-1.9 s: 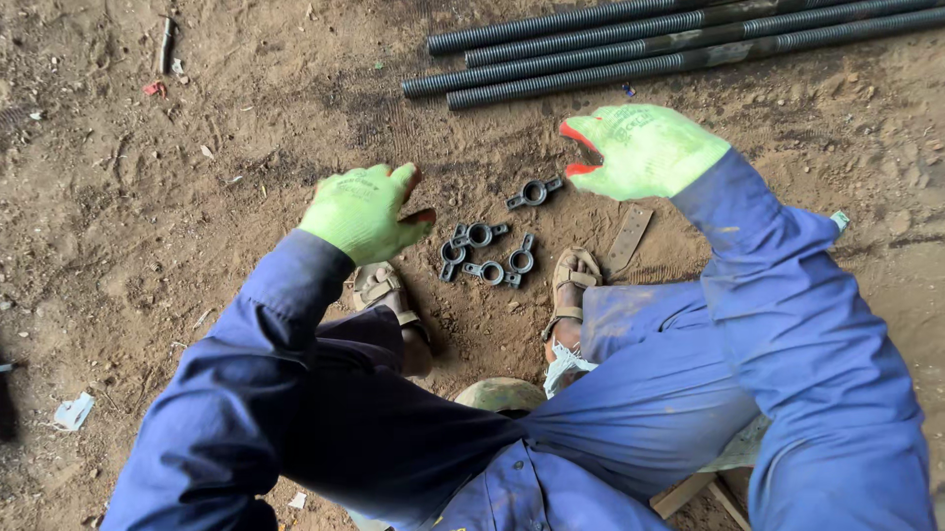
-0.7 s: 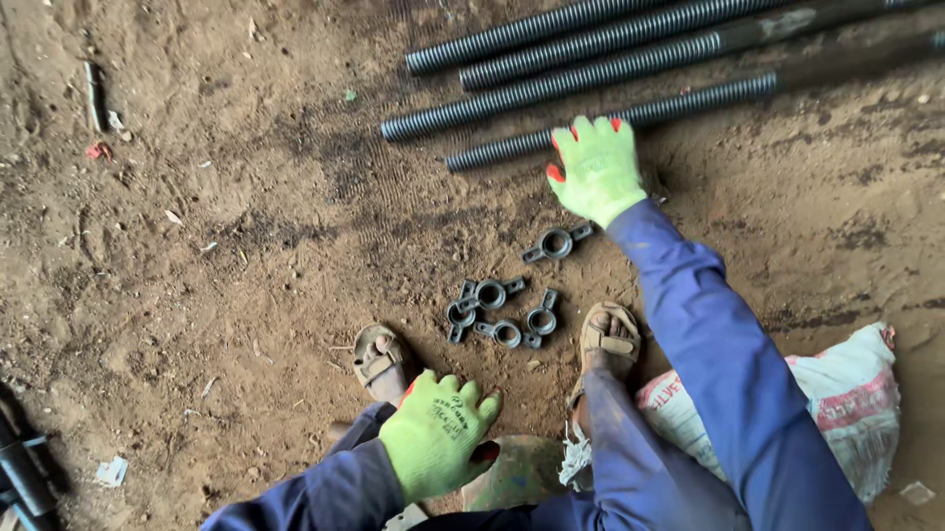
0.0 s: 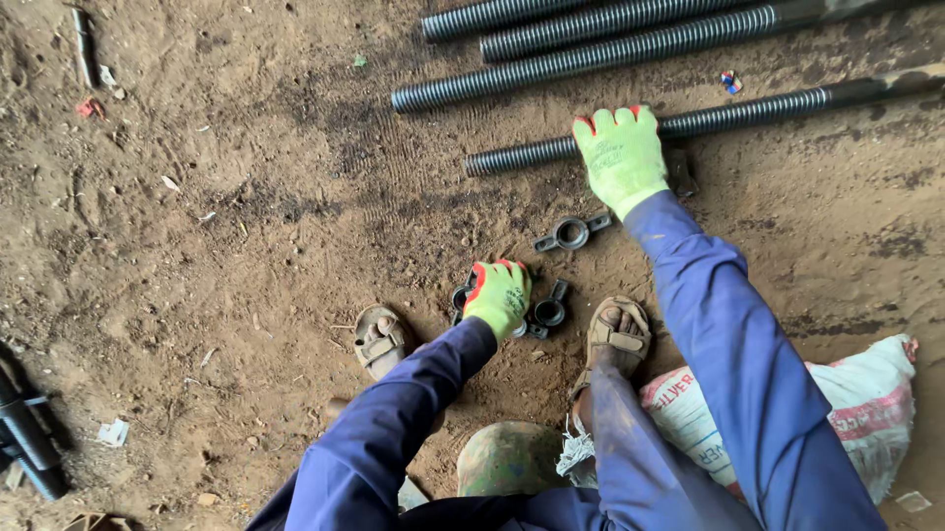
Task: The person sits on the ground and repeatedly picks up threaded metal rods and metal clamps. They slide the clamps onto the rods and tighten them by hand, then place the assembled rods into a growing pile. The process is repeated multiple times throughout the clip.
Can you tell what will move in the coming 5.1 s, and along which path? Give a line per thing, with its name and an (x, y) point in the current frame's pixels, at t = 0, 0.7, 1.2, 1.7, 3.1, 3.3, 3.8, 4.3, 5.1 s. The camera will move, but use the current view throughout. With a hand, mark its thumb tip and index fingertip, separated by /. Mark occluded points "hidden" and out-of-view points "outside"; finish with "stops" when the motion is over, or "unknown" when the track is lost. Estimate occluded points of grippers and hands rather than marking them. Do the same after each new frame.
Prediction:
threaded metal rod: (731, 117) (747, 89) (736, 95) (797, 156) (802, 317) (796, 318) (808, 310) (829, 325) (831, 317)
metal wing nut clamp: (509, 286) (506, 282) (504, 287) (448, 379) outside outside outside outside (388, 490)
left hand: (499, 297)/(514, 263) (516, 303)/(517, 268) (513, 304)/(513, 278) (452, 346)/(462, 311) outside/(382, 498) (372, 529)/(377, 493) outside outside outside
right hand: (592, 147)/(584, 124) (668, 96)/(652, 37) (616, 107)/(612, 86) (648, 195)/(634, 172) (612, 446)/(597, 407) (614, 449)/(597, 414) (625, 441)/(598, 401) (628, 468)/(610, 432) (626, 455)/(610, 425)

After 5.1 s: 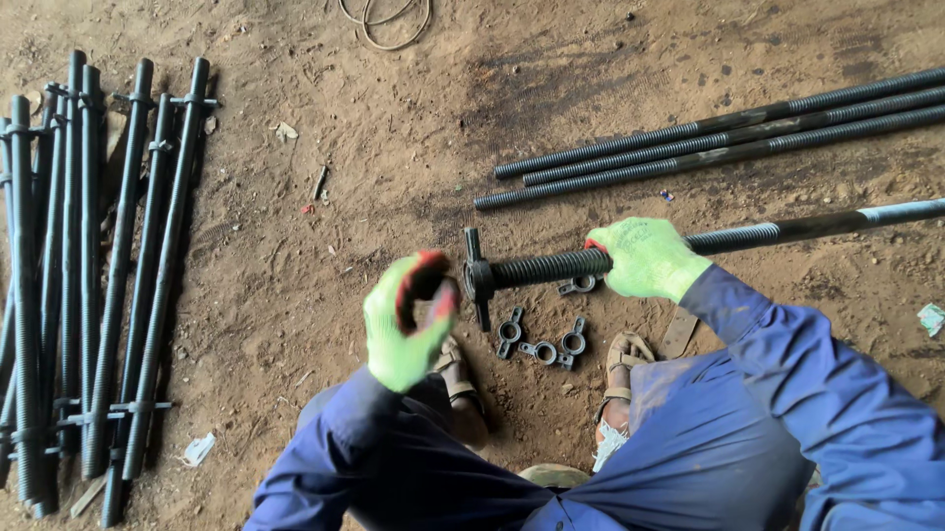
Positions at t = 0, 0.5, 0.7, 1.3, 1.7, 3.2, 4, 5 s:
threaded metal rod: (731, 239) (730, 237) (723, 238) (727, 238) (725, 239) (730, 236) (729, 241) (690, 226)
metal wing nut clamp: (478, 279) (485, 274) (496, 272) (493, 274) (494, 273) (492, 273) (511, 272) (520, 236)
left hand: (463, 300)/(451, 260) (474, 309)/(481, 288) (451, 262)/(461, 262) (509, 314)/(494, 235) (513, 293)/(498, 228) (447, 233)/(461, 210) (431, 210)/(451, 197) (494, 222)/(485, 225)
right hand: (612, 274)/(602, 260) (615, 272)/(602, 253) (611, 272)/(599, 252) (617, 272)/(604, 250) (614, 275)/(603, 253) (608, 267)/(597, 250) (610, 277)/(601, 258) (534, 240)/(522, 184)

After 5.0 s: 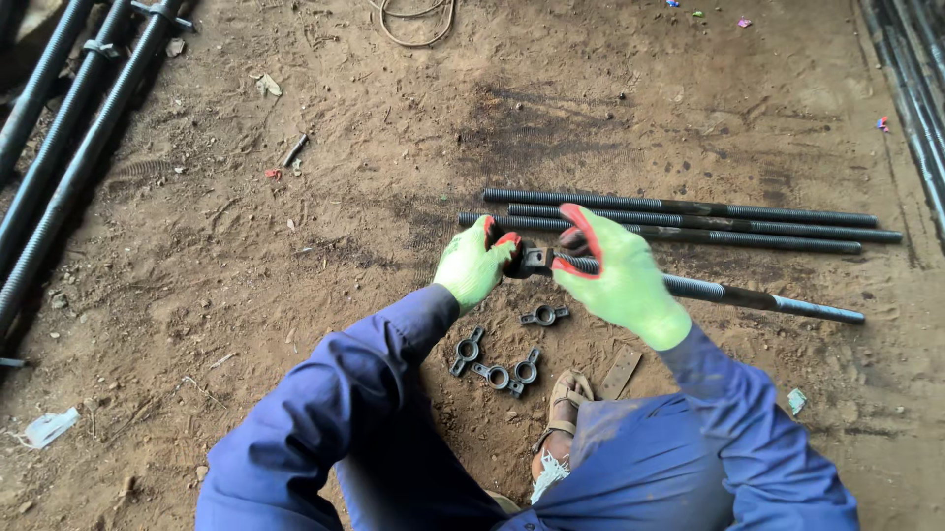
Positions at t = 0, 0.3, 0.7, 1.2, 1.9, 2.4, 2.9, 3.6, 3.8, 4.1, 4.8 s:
metal wing nut clamp: (534, 261) (525, 254) (524, 258) (536, 255) (534, 258) (537, 257) (541, 254) (547, 262) (548, 260) (546, 260) (555, 262)
right hand: (564, 269)/(568, 215) (555, 393)/(555, 384) (556, 275)/(569, 237) (546, 365)/(542, 354) (569, 290)/(578, 239) (557, 255)/(553, 221) (569, 336)/(564, 319) (577, 279)/(583, 240) (559, 290)/(563, 270) (544, 312)/(546, 302) (555, 368)/(566, 350)

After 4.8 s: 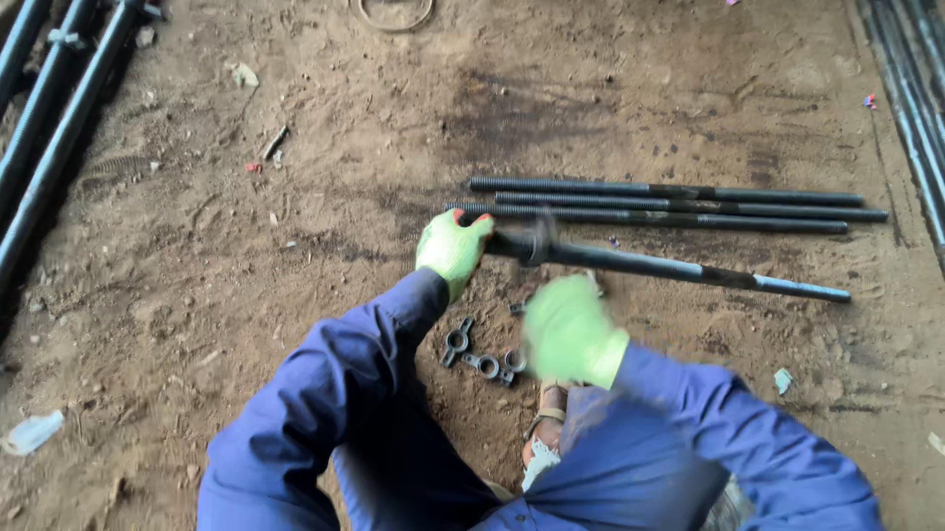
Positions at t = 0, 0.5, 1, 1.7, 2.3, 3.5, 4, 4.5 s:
threaded metal rod: (667, 268) (669, 267) (681, 267) (691, 268) (684, 266) (706, 225) (760, 305) (680, 285)
metal wing nut clamp: (537, 246) (548, 249) (549, 249) (554, 249) (565, 249) (652, 192) hidden hidden
left hand: (491, 215)/(487, 228) (490, 222)/(483, 236) (490, 222)/(482, 239) (491, 218)/(483, 233) (493, 216)/(485, 231) (537, 220)/(545, 205) (536, 291)/(537, 222) (464, 251)/(464, 240)
right hand: (541, 353)/(551, 334) (559, 291)/(582, 293) (566, 252)/(589, 203) (579, 274)/(590, 259) (581, 314)/(589, 318) (718, 237)/(726, 227) outside outside/(920, 295)

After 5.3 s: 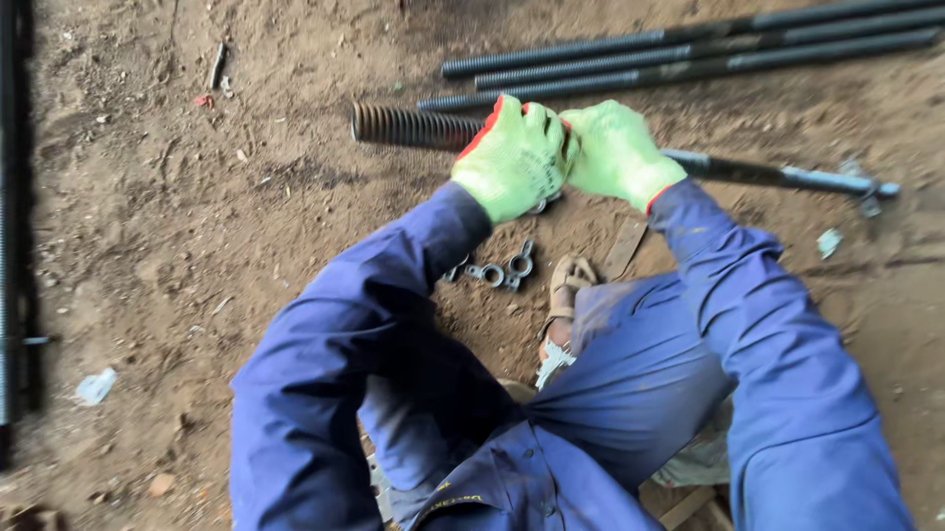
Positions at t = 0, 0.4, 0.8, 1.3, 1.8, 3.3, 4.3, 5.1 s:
threaded metal rod: (672, 162) (675, 149) (679, 140) (680, 148) (658, 162) (660, 162) (668, 163) (655, 158)
metal wing nut clamp: (861, 186) (862, 155) (849, 116) (867, 153) hidden hidden hidden hidden
metal wing nut clamp: (455, 267) (455, 267) (456, 243) (424, 189) (343, 132) (357, 128) (361, 131) (387, 128)
left hand: (542, 164)/(552, 133) (450, 263)/(442, 256) (462, 250)/(448, 228) (422, 160)/(425, 160) (324, 115)/(339, 101) (321, 104)/(322, 90) (350, 104)/(352, 150) (351, 93)/(357, 85)
right hand: (559, 156)/(564, 142) (561, 158)/(568, 137) (561, 159)/(568, 142) (553, 159)/(558, 137) (554, 170)/(559, 150) (547, 178)/(551, 150) (550, 171)/(555, 150) (558, 171)/(559, 148)

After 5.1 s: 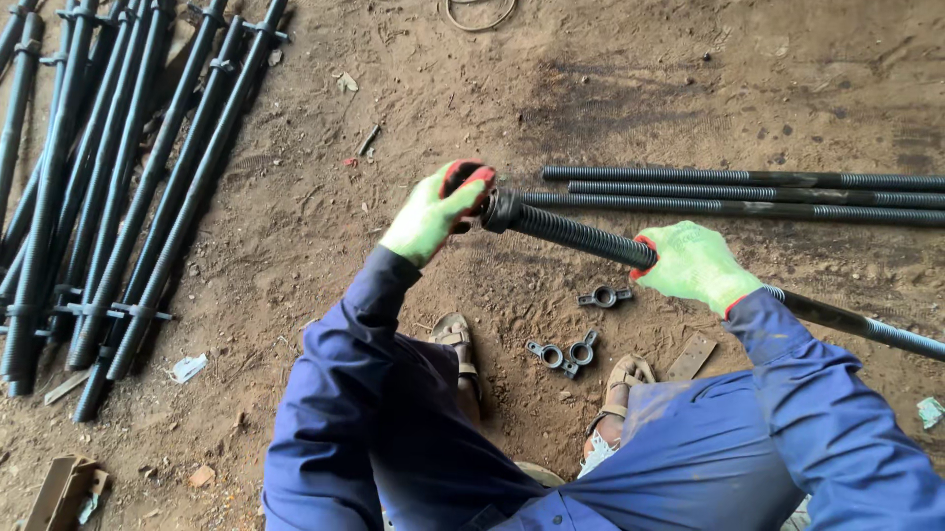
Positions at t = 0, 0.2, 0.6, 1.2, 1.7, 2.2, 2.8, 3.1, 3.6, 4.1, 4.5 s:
metal wing nut clamp: hidden hidden hidden hidden hidden hidden outside outside outside (932, 366) (903, 346)
metal wing nut clamp: (499, 211) (500, 218) (495, 214) (506, 211) (508, 216) (524, 212) (518, 214) (524, 218) (523, 220) (515, 214) (537, 206)
left hand: (483, 181)/(484, 176) (502, 191)/(477, 184) (461, 157)/(482, 121) (478, 149)/(506, 153) (510, 199)/(490, 210) (459, 187)/(435, 173) (528, 230)/(487, 163) (476, 202)/(432, 170) (500, 203)/(494, 210) (506, 189)/(493, 205) (508, 175)/(494, 196)
right hand: (634, 276)/(638, 256) (632, 276)/(639, 255) (630, 278)/(638, 256) (631, 278)/(638, 255) (631, 277)/(639, 256) (636, 269)/(639, 252) (631, 277)/(638, 259) (630, 279)/(635, 257) (628, 282)/(631, 252) (527, 187)/(523, 178) (537, 323)/(540, 311)

